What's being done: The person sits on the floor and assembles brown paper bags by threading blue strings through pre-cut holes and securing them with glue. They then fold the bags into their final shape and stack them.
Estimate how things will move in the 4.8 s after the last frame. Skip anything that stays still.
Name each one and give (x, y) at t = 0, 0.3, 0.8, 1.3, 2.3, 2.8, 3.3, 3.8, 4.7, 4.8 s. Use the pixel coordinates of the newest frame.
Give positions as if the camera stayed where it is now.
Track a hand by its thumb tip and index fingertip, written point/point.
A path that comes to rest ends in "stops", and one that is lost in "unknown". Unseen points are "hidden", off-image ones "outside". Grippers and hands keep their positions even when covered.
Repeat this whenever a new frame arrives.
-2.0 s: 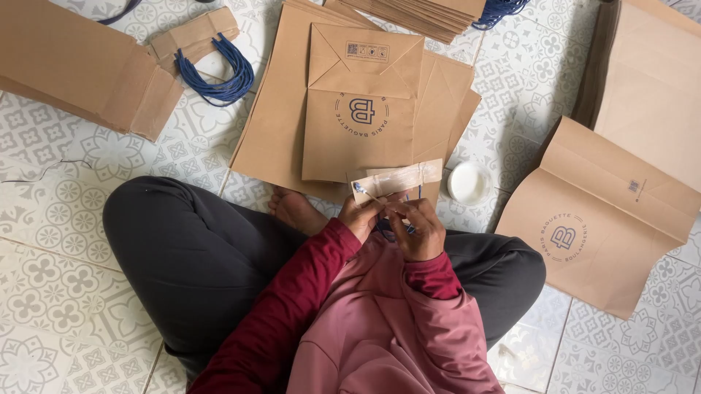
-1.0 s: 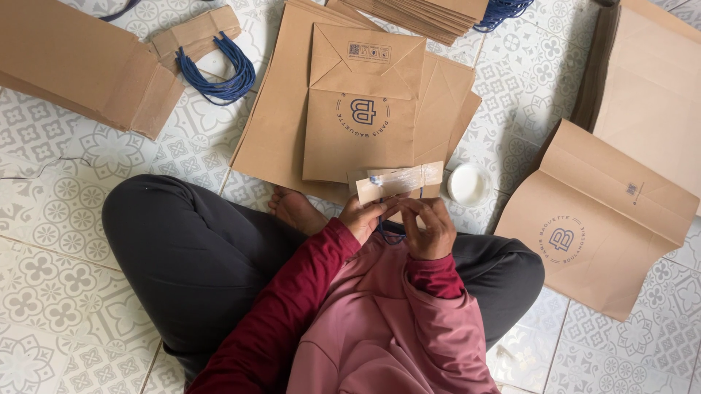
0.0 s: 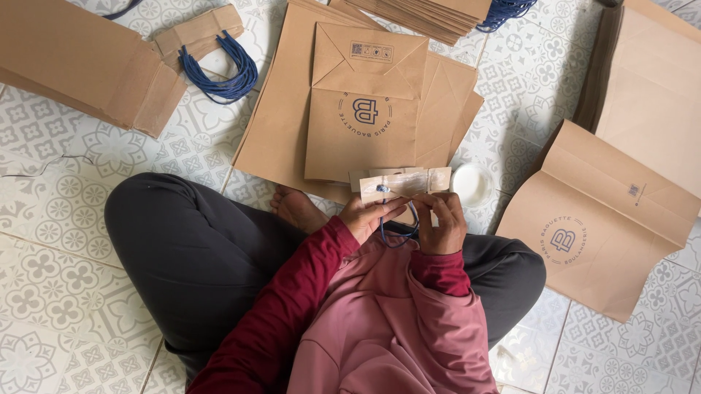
cardboard strip with blue cord handle: (404, 185) (407, 187) (406, 187) (401, 182) (395, 176) (393, 175) (395, 178) (397, 183) (383, 169) (381, 169)
thin glue stick with blue tip: (396, 195) (387, 201) (385, 203) (390, 197) (412, 189) (393, 197) (397, 191) (444, 177) (485, 193) (483, 196)
left hand: (392, 207)/(396, 190) (394, 210)/(397, 191) (393, 210)/(398, 189) (393, 206)/(397, 184) (389, 201)/(390, 174) (388, 199)/(391, 174) (389, 203)/(390, 178) (391, 206)/(395, 181) (378, 199)/(378, 172) (377, 201)/(375, 169)
right hand: (416, 198)/(416, 197) (406, 204)/(405, 201) (407, 204)/(405, 202) (412, 203)/(409, 201) (431, 201)/(429, 198) (415, 203)/(412, 202) (418, 202)/(417, 201) (462, 195)/(461, 191) (487, 199)/(500, 193) (473, 194)/(481, 186)

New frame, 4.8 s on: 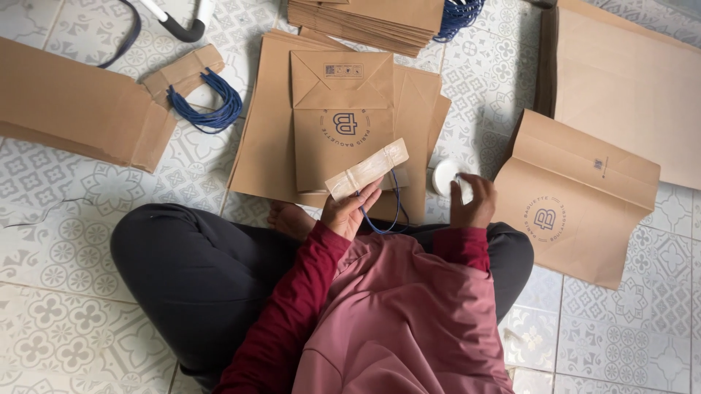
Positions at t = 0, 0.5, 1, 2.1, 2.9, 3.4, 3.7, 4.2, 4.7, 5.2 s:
cardboard strip with blue cord handle: (367, 170) (366, 171) (440, 158) (335, 205) (353, 178) (352, 182) stops
cardboard strip with blue cord handle: (394, 180) (394, 180) (380, 178) (337, 120) stops
left hand: (367, 199)/(361, 170) (375, 210)/(375, 186) (352, 192)/(355, 167) (330, 164)/(332, 147) (331, 155)/(334, 140) (331, 173)/(339, 152) (330, 176)/(338, 155) (330, 178)/(336, 160) stops
right hand: (454, 182)/(460, 174) (380, 208)/(381, 204) (448, 191)/(449, 190) (370, 221)/(371, 216) (385, 199)/(386, 193) (375, 196)/(375, 191) stops

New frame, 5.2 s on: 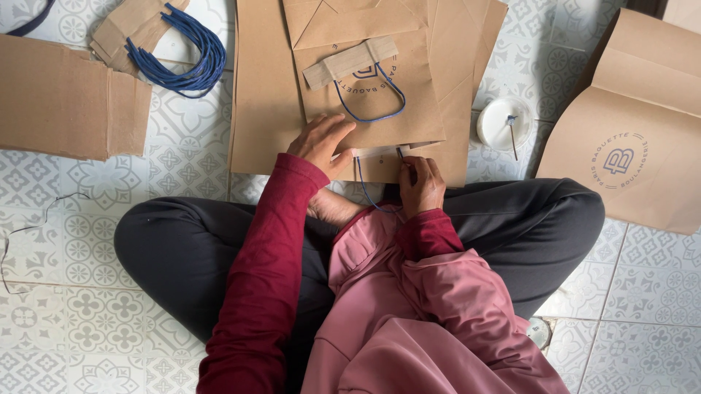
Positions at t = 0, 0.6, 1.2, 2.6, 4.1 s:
left hand: (348, 150)/(354, 129) (347, 154)/(357, 159) (355, 187)/(358, 159) (350, 175)/(348, 167) (343, 176)/(349, 163)

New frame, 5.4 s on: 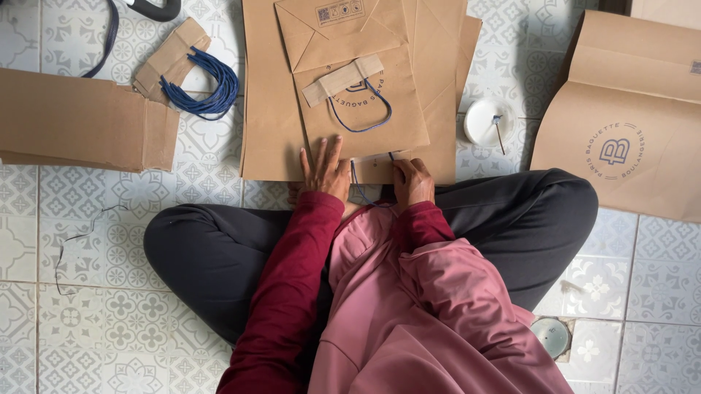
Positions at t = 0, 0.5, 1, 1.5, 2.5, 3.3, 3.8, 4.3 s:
cardboard strip with blue cord handle: (343, 80) (343, 80) (343, 80) (343, 80) (343, 80) (336, 73) (367, 140) (378, 142)
left hand: (346, 170)/(345, 162) (348, 160)/(352, 148) (360, 162)/(357, 130) (357, 140)/(360, 140) (360, 158)/(367, 132) (375, 173)/(373, 171) (356, 154)/(365, 151) (366, 154)/(369, 151)
right hand: (396, 167)/(394, 164) (395, 167)/(395, 162) (368, 168)/(368, 140) (385, 170)/(380, 163) (368, 170)/(372, 140) (379, 104)/(379, 107) (378, 211)/(378, 217) (502, 148)/(506, 139)

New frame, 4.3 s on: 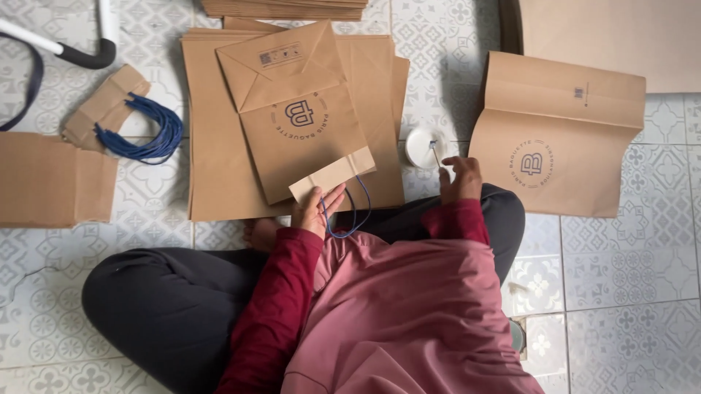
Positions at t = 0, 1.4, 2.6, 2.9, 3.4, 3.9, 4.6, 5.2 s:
thin glue stick with blue tip: (437, 156) (421, 163) (327, 192) (366, 166) (346, 176) (333, 186) stops
right hand: (443, 171)/(444, 163) (434, 171)/(430, 168) (340, 201)/(337, 201) (381, 179)/(378, 177) (363, 185)/(360, 186) (350, 195)/(345, 194) stops

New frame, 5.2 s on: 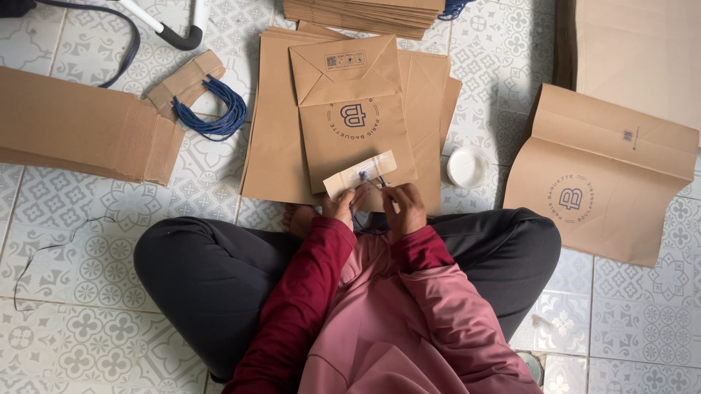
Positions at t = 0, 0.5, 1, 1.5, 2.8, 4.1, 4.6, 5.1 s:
thin glue stick with blue tip: (372, 183) (370, 187) (376, 188) (374, 187) (390, 173) (359, 190) (373, 184) (378, 183)
left hand: (358, 187)/(352, 181) (357, 188)/(348, 184) (357, 188)/(345, 185) (357, 189)/(344, 186) (364, 185)/(350, 176) (372, 190)/(361, 172) (368, 192)/(361, 167) (368, 192)/(357, 167)
right hand: (387, 192)/(383, 190) (381, 197)/(379, 192) (386, 196)/(383, 193) (385, 194)/(383, 190) (404, 182)/(400, 178) (373, 201)/(368, 199) (387, 192)/(382, 192) (393, 191)/(389, 190)

